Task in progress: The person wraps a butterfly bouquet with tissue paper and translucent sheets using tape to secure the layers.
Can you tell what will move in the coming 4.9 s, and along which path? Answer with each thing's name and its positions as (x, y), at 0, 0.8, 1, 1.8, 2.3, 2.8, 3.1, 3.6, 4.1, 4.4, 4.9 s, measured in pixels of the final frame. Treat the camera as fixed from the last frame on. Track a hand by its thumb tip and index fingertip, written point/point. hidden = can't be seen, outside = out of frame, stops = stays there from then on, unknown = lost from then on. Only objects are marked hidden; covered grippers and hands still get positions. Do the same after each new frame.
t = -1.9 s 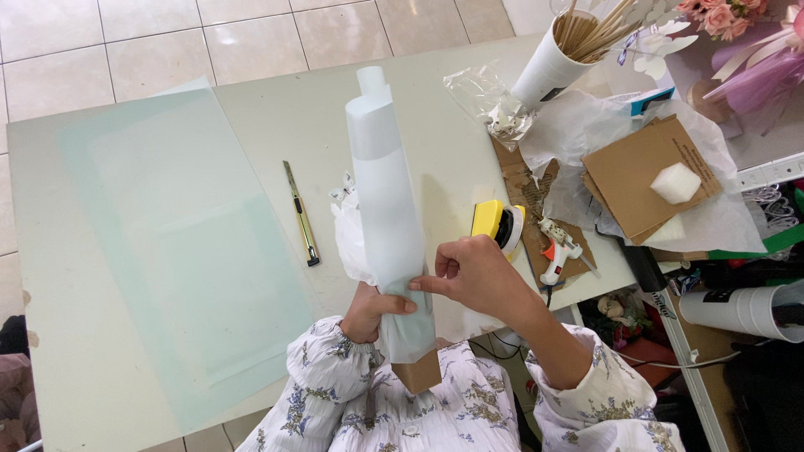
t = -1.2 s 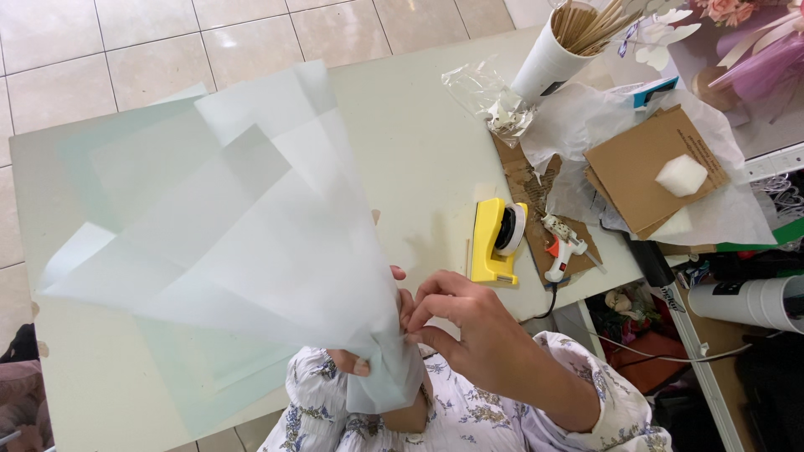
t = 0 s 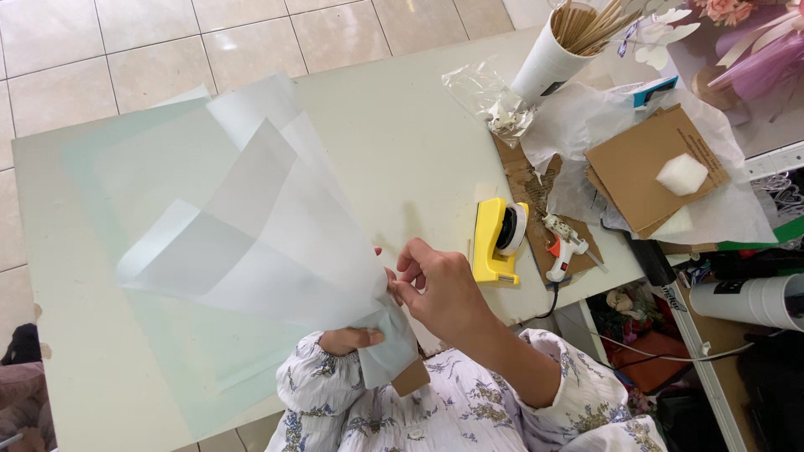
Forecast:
butterfly bouquet in white wrapping: (301, 245) (295, 251) (304, 245) (359, 225) (384, 232) (386, 219) (388, 210) (397, 190) stops
left hand: (395, 357)/(405, 311) (374, 334)/(392, 244) (371, 326)/(388, 236) (391, 269)/(371, 248) (388, 280)/(370, 251) (387, 249)/(365, 242) (390, 246)/(369, 235) (395, 238)/(374, 219) (274, 322)/(236, 315) (274, 323)/(257, 310) (255, 352)/(264, 334)
right hand: (396, 285)/(397, 272) (375, 308)/(390, 226) (385, 277)/(402, 228) (407, 288)/(387, 267) (388, 279)/(402, 277) (388, 252)/(399, 244) (393, 239)/(411, 227) (403, 225)/(418, 215) (320, 302)/(315, 294) (296, 340)/(300, 308) (266, 321)/(275, 315)

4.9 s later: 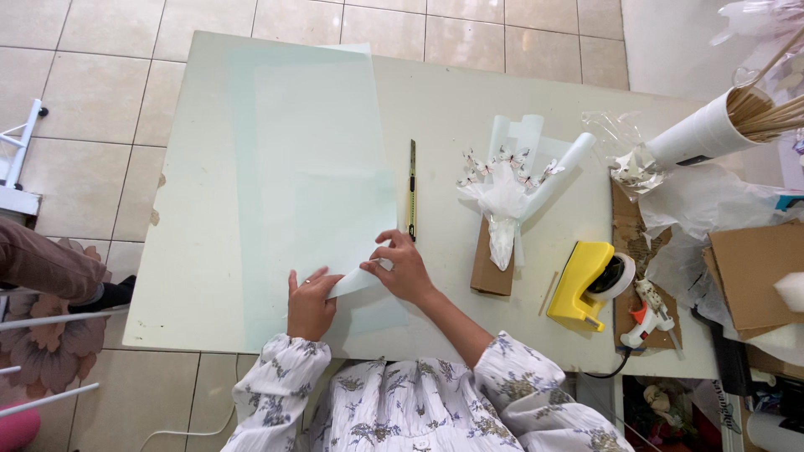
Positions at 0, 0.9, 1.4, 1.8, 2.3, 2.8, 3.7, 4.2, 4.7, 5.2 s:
small translucent pale blue sheet: (345, 239) (365, 267) (355, 272) (362, 267) (381, 267) (375, 253) (379, 252) stops
left hand: (334, 290)/(347, 277) (290, 239)/(290, 245) (281, 255)/(285, 252) (375, 288)/(323, 265) (378, 284)/(367, 238) (387, 274)/(365, 235) (391, 274)/(371, 234) (390, 277)/(366, 242) (391, 275)/(367, 242) (397, 283)/(368, 242)
right hand: (363, 264)/(371, 263) (459, 300)/(462, 305) (417, 320)/(423, 328) (404, 313)/(404, 320) (408, 314)/(413, 309) (416, 312)/(419, 298) (444, 319)/(448, 320) (593, 306)/(592, 310) (579, 329)/(578, 331) (479, 331)/(480, 325)

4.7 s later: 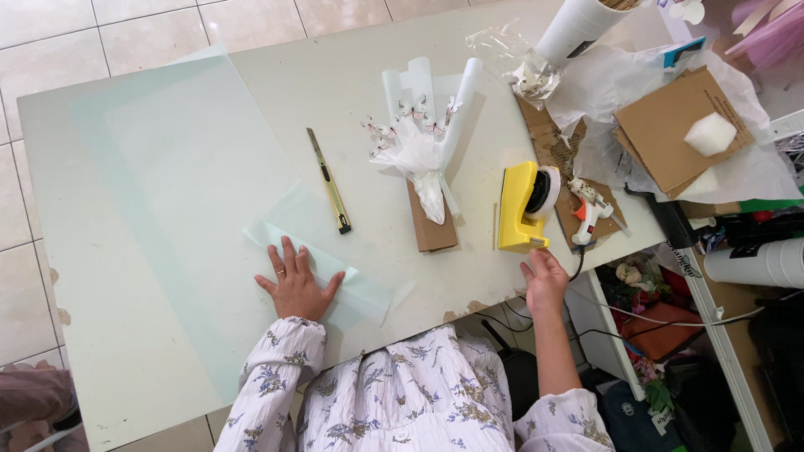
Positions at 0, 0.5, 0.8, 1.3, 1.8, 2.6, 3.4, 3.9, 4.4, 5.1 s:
butterfly bouquet in white wrapping: (421, 151) (421, 151) (421, 151) (421, 151) (421, 151) (422, 157) (533, 130) (443, 173) (423, 177) (423, 187)
small translucent pale blue sheet: (323, 255) (321, 260) (319, 260) (320, 259) (324, 261) (326, 250) (369, 160) (381, 157) (380, 161) (374, 186)
left hand: (341, 272)/(304, 250) (348, 278)/(305, 250) (350, 280)/(304, 250) (350, 283)/(303, 250) (349, 285)/(305, 251) (383, 288)/(310, 283) (405, 222)/(335, 196) (413, 205)/(382, 175) (397, 211)/(358, 184) (400, 238)/(394, 234)
right hand: (532, 250)/(532, 252) (445, 289)/(444, 284) (392, 294)/(381, 268) (381, 293)/(390, 274) (422, 270)/(440, 270) (416, 198)/(430, 191) (492, 206)/(496, 168) (439, 223)/(438, 206) (419, 215)/(436, 211) (420, 224)/(435, 226)

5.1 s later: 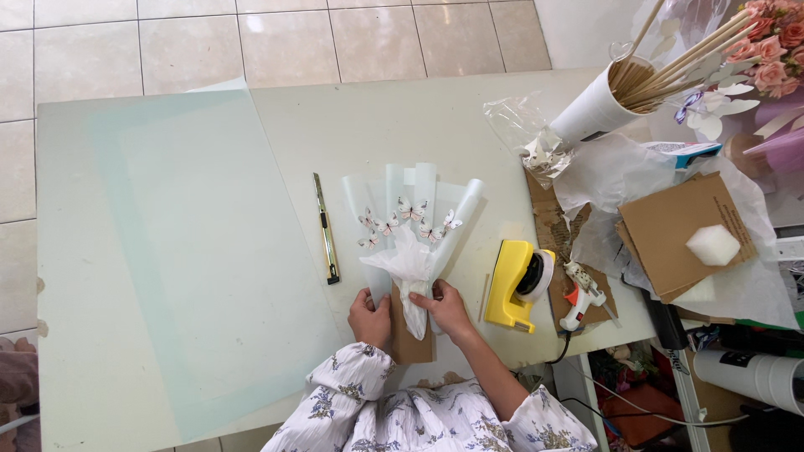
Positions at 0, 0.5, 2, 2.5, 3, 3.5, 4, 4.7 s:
left hand: (386, 296)/(381, 289) (384, 298)/(381, 294) (379, 300)/(377, 297) (383, 306)/(380, 303) (389, 307)/(386, 306) (393, 303)/(391, 303) (393, 299)/(386, 297) (382, 296)/(368, 297)
right hand: (405, 292)/(421, 293) (408, 298)/(422, 297) (405, 306)/(420, 307) stops

